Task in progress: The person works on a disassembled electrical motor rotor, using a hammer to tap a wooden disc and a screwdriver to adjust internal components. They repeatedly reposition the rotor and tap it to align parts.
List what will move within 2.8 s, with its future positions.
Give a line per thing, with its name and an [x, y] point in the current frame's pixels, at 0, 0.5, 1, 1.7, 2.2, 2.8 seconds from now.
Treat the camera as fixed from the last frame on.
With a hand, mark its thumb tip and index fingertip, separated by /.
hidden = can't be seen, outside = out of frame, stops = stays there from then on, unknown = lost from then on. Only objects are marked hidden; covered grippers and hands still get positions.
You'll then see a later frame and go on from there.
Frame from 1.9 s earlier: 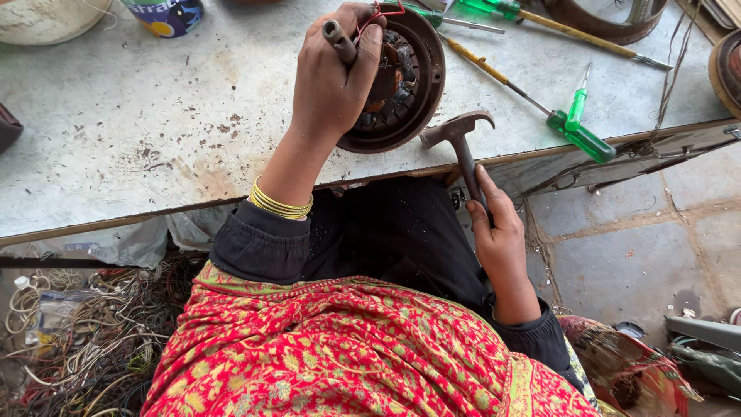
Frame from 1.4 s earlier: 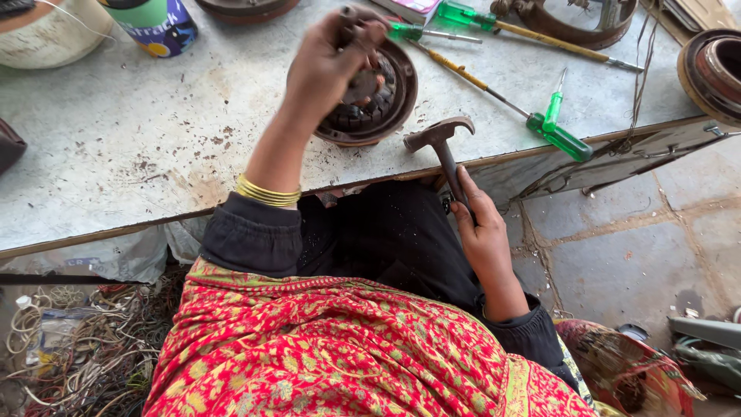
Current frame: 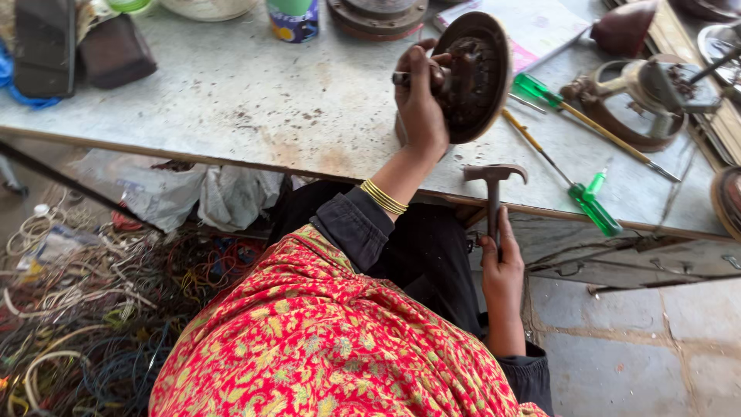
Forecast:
round motor rotor with shaft and red wires: [469, 78] [462, 67] [462, 69] [485, 58] [487, 58] [487, 49]
metal claw hammer: [493, 213] [500, 176] [503, 149] stops
left hand: [416, 55]/[435, 47] [455, 77]/[462, 69] [476, 106]/[480, 89] [491, 112]/[492, 77] [488, 116]/[490, 78] [448, 105]/[465, 58]
right hand: [486, 241]/[503, 210] [518, 200]/[527, 173] [538, 81]/[547, 61] [535, 79]/[550, 49] [527, 93]/[538, 72] [524, 87]/[541, 63]

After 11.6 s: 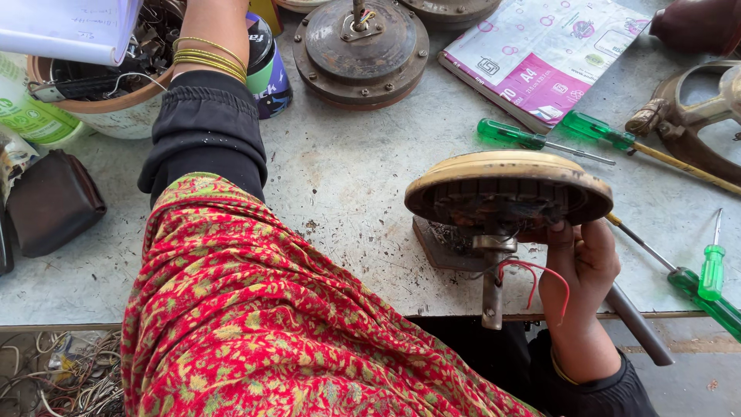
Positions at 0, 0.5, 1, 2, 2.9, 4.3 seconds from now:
round motor rotor with shaft and red wires: [507, 197] [498, 227] [502, 157] [568, 184] [562, 188] [530, 217]
metal claw hammer: [611, 294] [611, 294] [611, 294] [611, 294] [611, 294] [591, 205]
small metal chisel: hidden hidden hidden [566, 214] [535, 213] [513, 269]
right hand: [558, 221]/[554, 201] [560, 231]/[560, 219] [559, 192]/[570, 170] [577, 191]/[589, 169] [571, 189]/[588, 164] [584, 211]/[598, 182]

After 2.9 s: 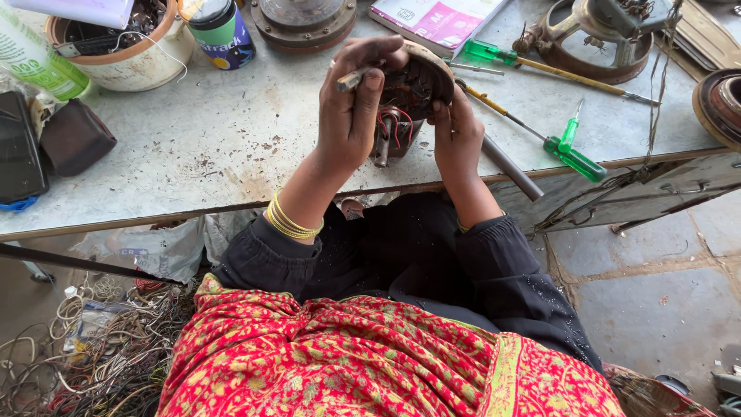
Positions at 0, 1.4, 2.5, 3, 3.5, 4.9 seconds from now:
round motor rotor with shaft and red wires: [408, 86] [361, 90] [349, 80] [342, 83] [348, 78] [398, 89]
metal claw hammer: [491, 148] [463, 118] [455, 202] [434, 223] [418, 170] [358, 231]
small metal chisel: [353, 79] [362, 135] [371, 105] [370, 97] [372, 91] hidden
left hand: [376, 71]/[392, 47] [386, 84]/[390, 121] [400, 58]/[389, 94] [397, 49]/[388, 87] [396, 50]/[394, 84] [357, 41]/[364, 20]
right hand: [438, 102]/[446, 79] [466, 129]/[471, 102] [433, 229]/[444, 199] [428, 223]/[428, 190] [424, 211]/[437, 171] [380, 242]/[352, 222]

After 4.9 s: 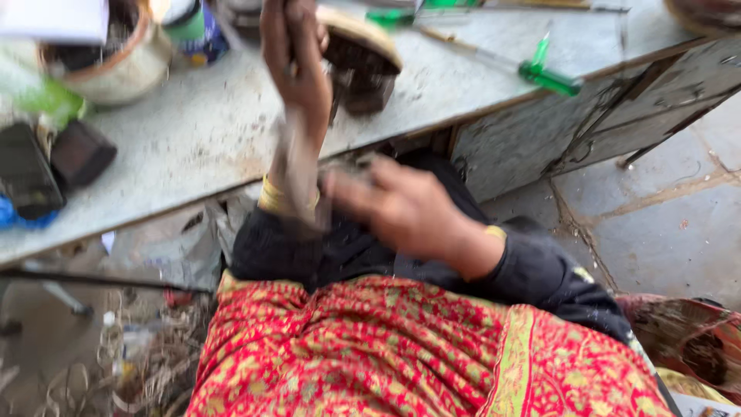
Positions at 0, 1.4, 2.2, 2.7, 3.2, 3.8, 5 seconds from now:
round motor rotor with shaft and red wires: [353, 49] [350, 43] [325, 52] [337, 45] [341, 47] [346, 53] [372, 44]
metal claw hammer: [330, 188] [451, 77] [418, 126] stops
small metal chisel: hidden [302, 44] [369, 58] [368, 38] [365, 28] [373, 44] [345, 72]
left hand: [305, 4]/outside outside [393, 21]/outside [363, 80]/[316, 53] [366, 104]/[379, 104] [376, 116]/[366, 137] [372, 52]/[355, 3]
right hand: [355, 198]/[323, 179] [454, 97]/[464, 53] [375, 102]/[382, 63] [386, 45]/[385, 31] [384, 30]/[384, 22] [397, 47]/[397, 41] [359, 90]/[362, 85]

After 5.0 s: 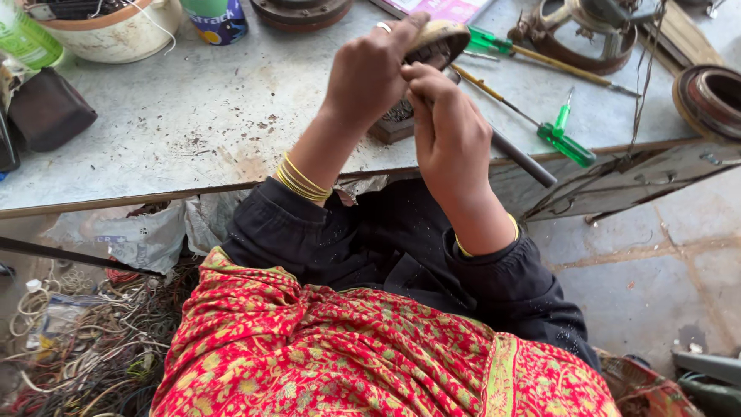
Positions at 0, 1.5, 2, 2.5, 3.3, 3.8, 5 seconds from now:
round motor rotor with shaft and red wires: [426, 50] [419, 62] [422, 64] [425, 64] [412, 73] [413, 73] [394, 65]
metal claw hammer: [496, 139] [496, 139] [496, 139] [496, 139] [496, 139] [496, 139] [528, 209]
small metal chisel: [410, 72] [412, 89] [436, 87] [435, 94] [416, 96] [424, 112] [414, 92]
left hand: [424, 58]/[420, 6] [421, 88]/[427, 28] [437, 79]/[447, 33] [446, 91]/[446, 41] [450, 79]/[434, 36] [448, 66]/[431, 33] [443, 64]/[415, 31]
right hand: [418, 92]/[424, 89] [417, 107]/[422, 107] [437, 99]/[446, 95] [447, 126]/[451, 107] [428, 112]/[432, 94] [436, 137]/[483, 79] [480, 211]/[527, 186]

